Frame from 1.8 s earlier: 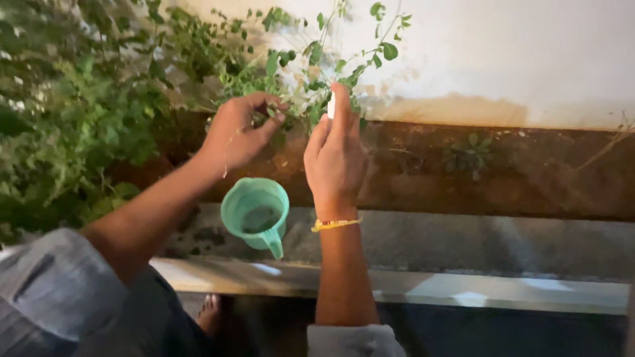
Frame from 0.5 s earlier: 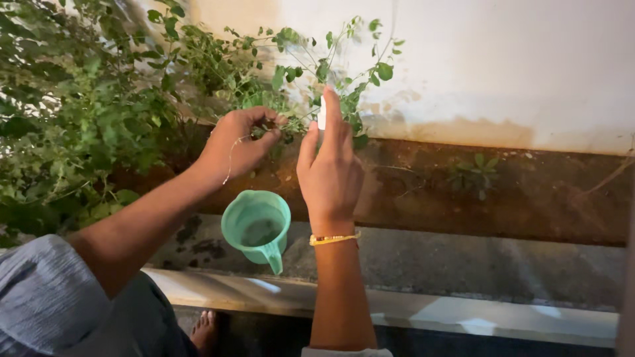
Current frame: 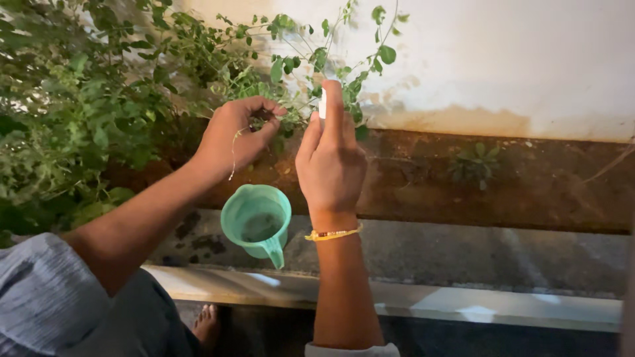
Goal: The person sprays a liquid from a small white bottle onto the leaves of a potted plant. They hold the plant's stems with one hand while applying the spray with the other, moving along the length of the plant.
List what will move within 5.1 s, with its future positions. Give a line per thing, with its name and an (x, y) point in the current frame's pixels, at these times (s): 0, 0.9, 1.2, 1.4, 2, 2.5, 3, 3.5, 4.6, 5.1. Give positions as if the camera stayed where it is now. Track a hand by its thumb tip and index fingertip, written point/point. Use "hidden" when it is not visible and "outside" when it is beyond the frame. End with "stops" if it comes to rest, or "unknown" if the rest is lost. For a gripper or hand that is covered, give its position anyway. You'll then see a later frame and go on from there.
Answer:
small clear spray bottle with white nozzle: (323, 113) (323, 116) (322, 109) (321, 110) (323, 108) (320, 107) (324, 110) (327, 107) (314, 112) (330, 102)
left hand: (276, 121)/(280, 111) (278, 132)/(279, 120) (275, 128)/(275, 114) (277, 128)/(279, 115) (273, 124)/(274, 112) (269, 119)/(270, 106) (274, 118)/(276, 105) (276, 117)/(277, 104) (278, 114)/(281, 105) (275, 109)/(281, 111)
right hand: (317, 116)/(331, 80) (310, 112)/(331, 77) (314, 110)/(329, 76) (314, 110)/(328, 80) (306, 115)/(335, 76) (307, 110)/(332, 70) (313, 105)/(330, 74) (318, 103)/(333, 74) (305, 111)/(317, 86) (318, 94)/(332, 69)

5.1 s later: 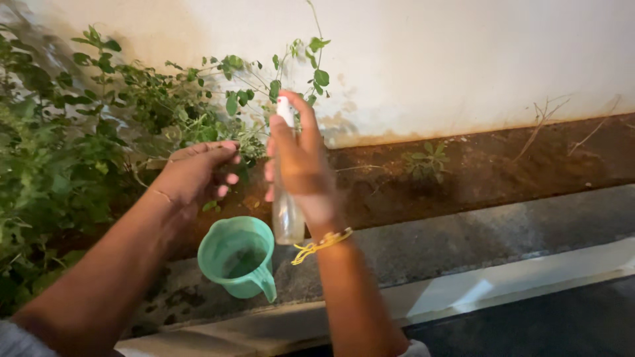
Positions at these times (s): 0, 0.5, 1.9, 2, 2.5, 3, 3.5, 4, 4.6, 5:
small clear spray bottle with white nozzle: (286, 127) (272, 126) (271, 121) (270, 124) (264, 111) (264, 113) (261, 113) (258, 114) (257, 117) (277, 98)
thin leafy vine stem: (260, 119) (258, 112) (257, 106) (254, 106) (253, 106) (254, 103) (250, 107) (245, 107) (241, 106) (253, 106)
left hand: (228, 148)/(234, 150) (231, 161)/(239, 141) (219, 156)/(234, 137) (218, 158)/(233, 137) (231, 144)/(244, 142) (246, 155)/(254, 137) (246, 173)/(241, 152) (232, 165)/(239, 153) (263, 180)/(207, 95) (268, 174)/(213, 63)
right hand: (272, 119)/(281, 96) (260, 127)/(266, 98) (255, 114)/(268, 82) (259, 121)/(263, 101) (249, 109)/(264, 68) (250, 113)/(266, 74) (246, 108)/(259, 62) (243, 112)/(253, 66) (237, 110)/(247, 63) (263, 89)/(280, 36)

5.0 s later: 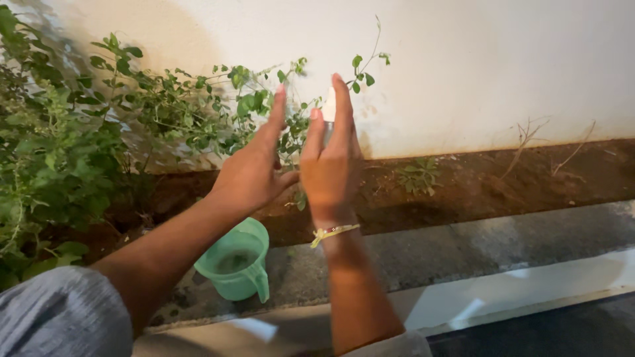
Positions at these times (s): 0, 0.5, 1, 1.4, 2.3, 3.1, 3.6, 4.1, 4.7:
small clear spray bottle with white nozzle: (328, 119) (311, 142) (307, 149) (301, 148) (312, 152) (316, 154) (307, 155) (315, 144) (313, 162)
thin leafy vine stem: (298, 125) (293, 122) (291, 127) (287, 124) (290, 139) (284, 135) (285, 135) (285, 133) (286, 139)
left hand: (299, 181)/(274, 88) (283, 168)/(301, 127) (283, 178)/(292, 139) (291, 192)/(292, 134) (278, 161)/(275, 164) (253, 154)/(257, 147) (257, 154)/(258, 149) (252, 151)/(253, 149) (249, 152)/(248, 155)
right hand: (319, 111)/(339, 77) (302, 139)/(315, 110) (294, 146)/(308, 118) (290, 147)/(301, 116) (298, 149)/(317, 120) (307, 150)/(318, 127) (303, 152)/(310, 133) (300, 149)/(320, 122) (305, 163)/(316, 137)

